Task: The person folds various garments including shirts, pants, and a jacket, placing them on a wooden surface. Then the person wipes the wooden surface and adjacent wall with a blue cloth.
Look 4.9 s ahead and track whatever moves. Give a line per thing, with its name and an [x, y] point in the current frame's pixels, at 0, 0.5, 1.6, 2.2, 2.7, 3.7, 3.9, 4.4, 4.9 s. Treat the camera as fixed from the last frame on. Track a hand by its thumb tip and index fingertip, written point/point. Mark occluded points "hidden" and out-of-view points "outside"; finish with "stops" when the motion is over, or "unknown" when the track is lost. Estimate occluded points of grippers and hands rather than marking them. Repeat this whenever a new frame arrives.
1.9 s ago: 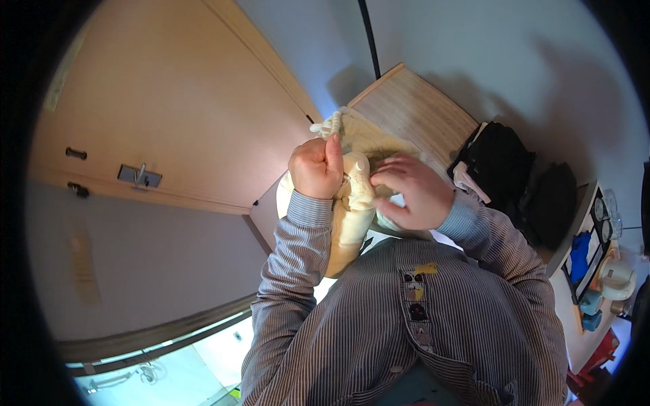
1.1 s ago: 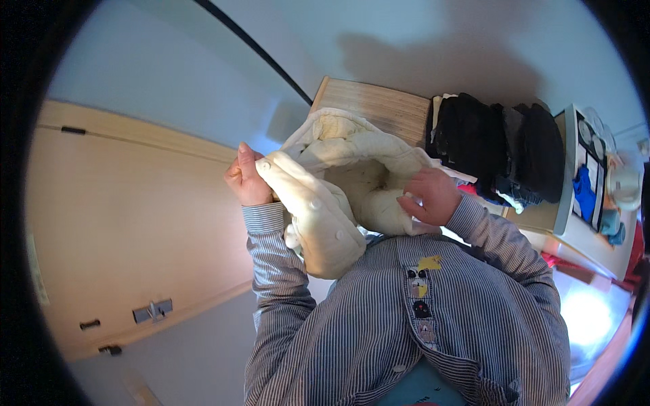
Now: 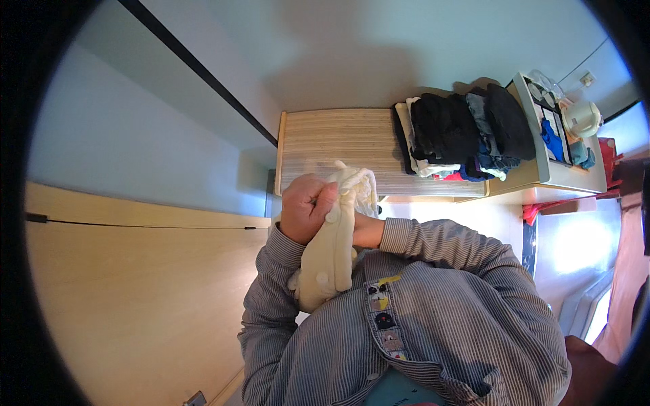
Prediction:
cream padded jacket: [335, 239] [342, 207] [381, 112] [384, 114] [377, 77] stops
plain black garment: [444, 127] [444, 127] [444, 127] [444, 127] [438, 109] [395, 113] [407, 84] stops
dark sweater with striped trim: hidden hidden hidden hidden hidden [430, 134] [429, 131] [427, 118] [384, 145]
left hand: [325, 187]/[324, 194] [317, 233]/[313, 213] [328, 140]/[335, 139] [355, 132]/[344, 136] [377, 151]/[369, 139] [367, 119]/[356, 115] [390, 141]/[387, 135] [400, 123]/[391, 124] [365, 119]/[360, 108]
right hand: [327, 245]/[309, 227] [339, 235]/[328, 211] [427, 170]/[422, 176] [440, 171]/[441, 177] [446, 128]/[446, 133] [439, 158]/[443, 155] [449, 148]/[452, 142] [424, 150]/[418, 138] [425, 157]/[428, 151]

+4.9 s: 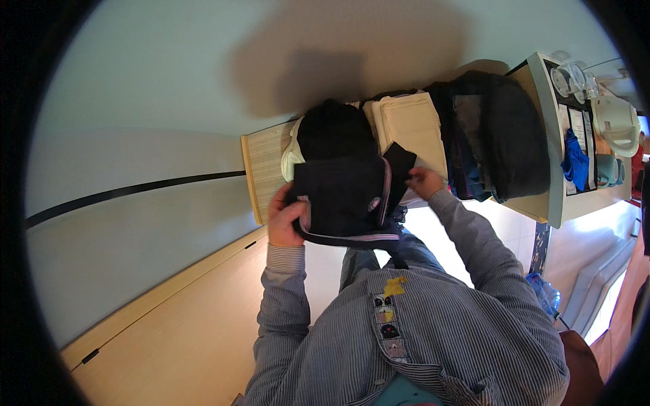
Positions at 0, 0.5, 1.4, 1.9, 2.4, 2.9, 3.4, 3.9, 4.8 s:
dark sweater with striped trim: [345, 198] [255, 261] [365, 219] stops
off-white garment: [411, 130] [411, 133] [388, 218] [288, 194] [327, 154] [327, 154] [327, 154] [327, 154] hidden
white garment: hidden hidden [410, 141] [410, 141] [407, 145] [359, 229] [322, 155] [293, 166] [293, 166]
gray printed shirt: hidden hidden hidden hidden hidden [409, 140] [409, 140] [389, 161] [325, 160]
small blue jeans: hidden hidden hidden hidden hidden hidden hidden [420, 154] [407, 142]
left hand: [300, 207]/[296, 182] [205, 287]/[195, 272] [375, 225]/[375, 207] [209, 209]/[218, 195] [336, 192]/[326, 172] [341, 229]/[342, 214] [312, 163]/[304, 152] [353, 206]/[357, 198] [331, 200]/[320, 181]
right hand: [406, 185]/[410, 173] [432, 175]/[425, 163] [361, 250]/[353, 241] [414, 181]/[421, 171] [415, 178]/[419, 173] [379, 195]/[373, 189] [414, 194]/[413, 179] [390, 210]/[384, 205] [428, 175]/[440, 166]

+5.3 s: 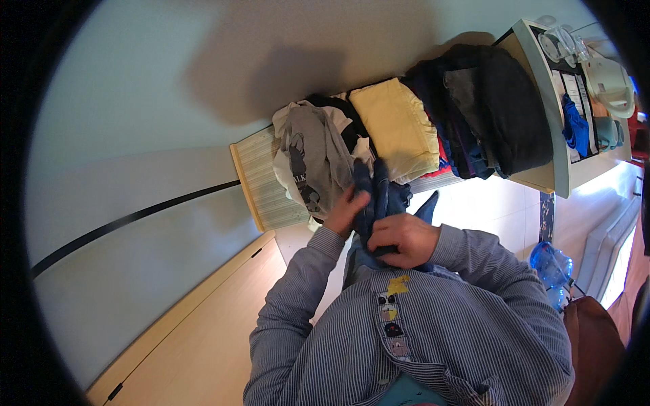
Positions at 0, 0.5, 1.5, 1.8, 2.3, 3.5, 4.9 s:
small blue jeans: [378, 208] [303, 186] [312, 153] stops
yellow shirt: [398, 127] [398, 127] [396, 127] [394, 143] [371, 206] [366, 185] [431, 216]
left hand: [363, 194]/[361, 182] [266, 237]/[253, 208] [329, 188]/[320, 175] [367, 177]/[362, 168] [331, 217]/[334, 181] [315, 207]/[297, 187] [357, 200]/[354, 204]
right hand: [384, 255]/[375, 242] [376, 272]/[360, 249] [393, 175]/[396, 172] [367, 211]/[370, 198] [418, 159]/[416, 156] [388, 165]/[345, 158] [473, 244]/[466, 205]

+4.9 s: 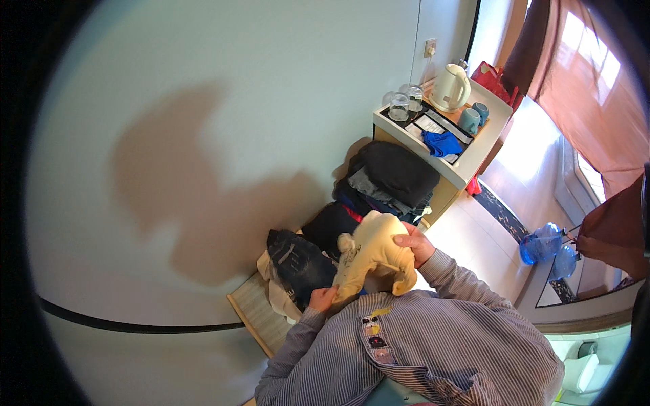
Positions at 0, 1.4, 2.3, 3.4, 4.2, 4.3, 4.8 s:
yellow shirt: [376, 254] [348, 256] [355, 245] [366, 237] [382, 220] [383, 225] [384, 235]
left hand: [336, 287]/[337, 294] [321, 260]/[317, 257] [355, 264]/[351, 257] [370, 260]/[363, 257] [381, 248]/[375, 245] [380, 248]/[373, 248] [367, 257]/[364, 260]
right hand: [394, 238]/[381, 227] [356, 232]/[353, 238] [360, 228]/[356, 233] [379, 196]/[373, 204] [405, 158]/[393, 167] [410, 159]/[397, 166] [429, 158]/[415, 163]

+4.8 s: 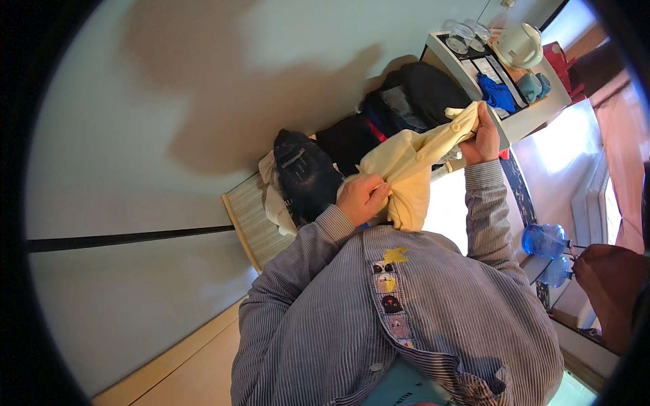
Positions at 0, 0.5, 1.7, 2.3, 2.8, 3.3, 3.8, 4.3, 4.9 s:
yellow shirt: [411, 167] [348, 173] [317, 147] stops
navy GAP hoodie: [345, 140] [345, 140] [355, 155] [353, 132] [304, 161] [287, 173] [347, 139] [331, 152] [307, 192]
left hand: [385, 187]/[380, 188] [237, 140]/[252, 144] [315, 225]/[306, 214] [350, 204]/[333, 185] [263, 193]/[263, 177] [242, 197]/[252, 188] [293, 176]/[300, 168] [313, 204]/[317, 197] [275, 193]/[273, 192]
right hand: [485, 103]/[468, 101] [457, 133]/[447, 136] [390, 188]/[395, 183] [350, 174]/[354, 174] [367, 209]/[349, 210] [332, 199]/[327, 179] [412, 130]/[407, 110] [385, 77]/[368, 71] [353, 199]/[357, 181]

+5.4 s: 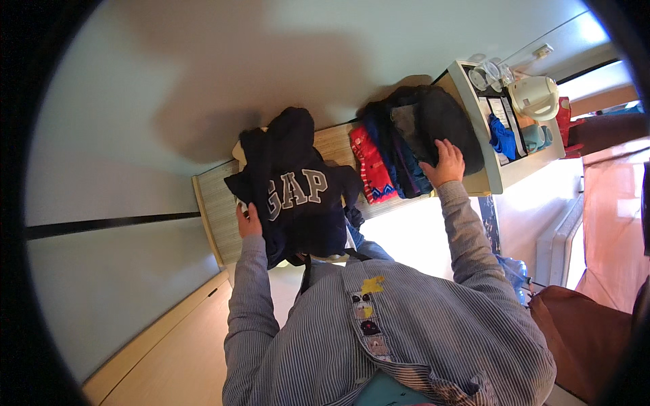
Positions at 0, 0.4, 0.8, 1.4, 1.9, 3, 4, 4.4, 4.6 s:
charcoal garment: [449, 127] [448, 125] [417, 181] [404, 194] [379, 215] [396, 201] [348, 295] [319, 305] [314, 302]
dark jeans with gray legs: [406, 127] [406, 127] [406, 127] [406, 127] [406, 127] [413, 141] [470, 199] [448, 252] [428, 257]
left hand: [251, 204]/[237, 202] [309, 192]/[301, 181] [349, 160]/[346, 156] [347, 184]/[342, 182] [334, 173]/[329, 166] [402, 225]/[392, 217] [336, 297]/[328, 281] [279, 294]/[276, 281] [271, 287]/[270, 276]
right hand: [425, 163]/[436, 144] [445, 148]/[450, 141] [407, 231]/[408, 216] [429, 221]/[424, 210] [425, 214]/[413, 213] [441, 175]/[443, 181] [571, 231]/[572, 212] [571, 260]/[567, 239] [553, 282]/[548, 253]

